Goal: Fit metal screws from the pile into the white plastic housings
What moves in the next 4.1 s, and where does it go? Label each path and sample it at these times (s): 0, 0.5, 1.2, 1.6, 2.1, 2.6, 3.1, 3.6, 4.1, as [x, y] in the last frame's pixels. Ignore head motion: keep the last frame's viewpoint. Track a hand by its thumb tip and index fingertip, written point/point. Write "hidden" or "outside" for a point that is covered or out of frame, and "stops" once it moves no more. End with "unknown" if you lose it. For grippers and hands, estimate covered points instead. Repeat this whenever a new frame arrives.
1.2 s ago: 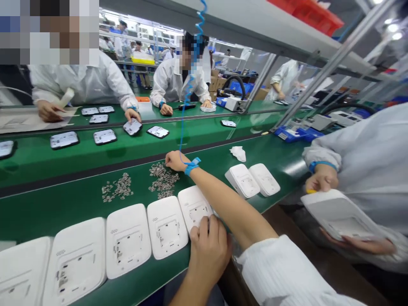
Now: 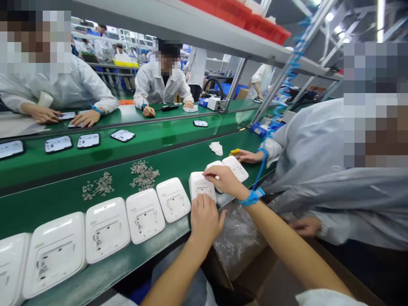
white plastic housing: [202, 187] [210, 211] [209, 212] [209, 212] [208, 211] [208, 210] [208, 209] [197, 190] [197, 192]
left hand: [224, 209]/[213, 204] [213, 226]/[214, 221] [211, 224]/[212, 225] [210, 224]/[212, 226] [210, 225]/[212, 227] [211, 225]/[213, 225] [210, 224]/[212, 225] [218, 222]/[215, 202] [213, 211]/[210, 198]
right hand: [208, 175]/[204, 175] [212, 200]/[207, 204] [211, 201]/[207, 206] [210, 202]/[209, 207] [213, 203]/[207, 204] [211, 208]/[207, 211] [209, 199]/[208, 200] [196, 188]/[204, 185] [174, 175]/[172, 175]

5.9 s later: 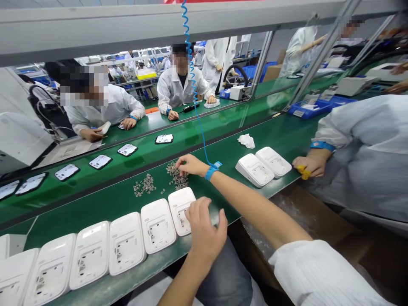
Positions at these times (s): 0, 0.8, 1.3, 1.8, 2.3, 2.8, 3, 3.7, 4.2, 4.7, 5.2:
white plastic housing: [255, 170] [254, 173] [232, 192] stops
left hand: [219, 211]/[213, 202] [272, 197]/[269, 184] [251, 209]/[241, 198] [250, 207]/[242, 203] [250, 208]/[243, 200] [249, 208]/[242, 198] [252, 211]/[242, 197] [253, 212]/[241, 204] [254, 211]/[241, 204] [252, 210]/[241, 203] [251, 210]/[239, 200]
right hand: [181, 168]/[177, 168] [275, 168]/[274, 164] [231, 184]/[229, 187] [230, 185]/[229, 190] [232, 184]/[228, 186] [233, 186]/[231, 190] [231, 189]/[229, 192] [231, 184]/[227, 184] [231, 184]/[227, 184] [231, 185]/[227, 184] [226, 185]/[227, 185]

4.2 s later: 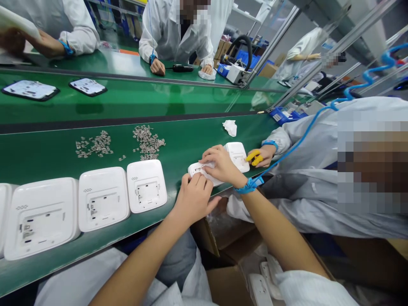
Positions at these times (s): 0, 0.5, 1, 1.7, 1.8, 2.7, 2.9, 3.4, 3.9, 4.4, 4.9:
white plastic housing: [204, 174] [203, 174] [199, 174] [187, 166] stops
white plastic housing: [237, 156] [237, 156] [237, 156] [237, 156] [237, 156] [237, 152] [240, 156] [217, 165] [215, 165] stops
left hand: [218, 196]/[208, 188] [216, 194]/[208, 186] [216, 194]/[207, 183] [211, 206]/[208, 181] [211, 207]/[211, 181] [242, 182]/[248, 168] [242, 183]/[246, 168] [234, 183]/[224, 176] [233, 179]/[224, 176] [233, 179]/[225, 174] [234, 181]/[225, 173]
right hand: [204, 166]/[200, 165] [203, 167]/[199, 165] [199, 166]/[199, 166] [127, 158]/[123, 157] [123, 160]/[119, 160] [266, 159]/[261, 159] [276, 165]/[271, 165] [217, 156]/[214, 158] [213, 160]/[211, 163] [216, 158]/[210, 159] [216, 159]/[213, 161]

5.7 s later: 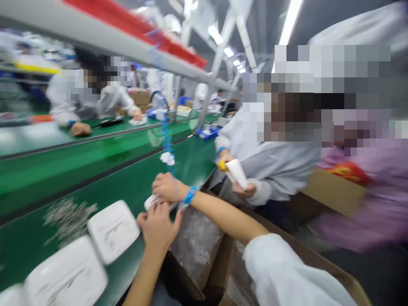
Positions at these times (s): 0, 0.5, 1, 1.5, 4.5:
white plastic housing: [156, 202] [157, 202] [158, 200] [145, 203] [150, 208]
white plastic housing: [237, 173] [237, 173] [237, 173] [237, 173] [175, 180]
left hand: [179, 209]/[170, 210] [177, 206]/[168, 209] [174, 209]/[167, 202] [181, 215]/[171, 206] [200, 195]/[193, 182]
right hand: [158, 199]/[160, 195] [155, 198]/[161, 197] [160, 200]/[165, 181] [140, 202]/[147, 182] [186, 184]/[183, 185]

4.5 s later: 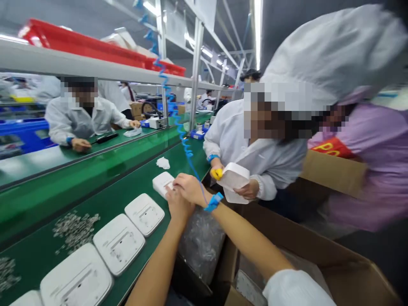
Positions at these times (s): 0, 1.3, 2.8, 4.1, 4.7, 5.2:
white plastic housing: [165, 184] [167, 193] [167, 193] [174, 189] [167, 192] [161, 195]
left hand: [191, 195]/[184, 183] [187, 196]/[178, 197] [190, 197]/[177, 196] unknown
right hand: [175, 186]/[172, 187] [167, 189]/[167, 192] [168, 188]/[169, 187] [154, 210]/[165, 206] unknown

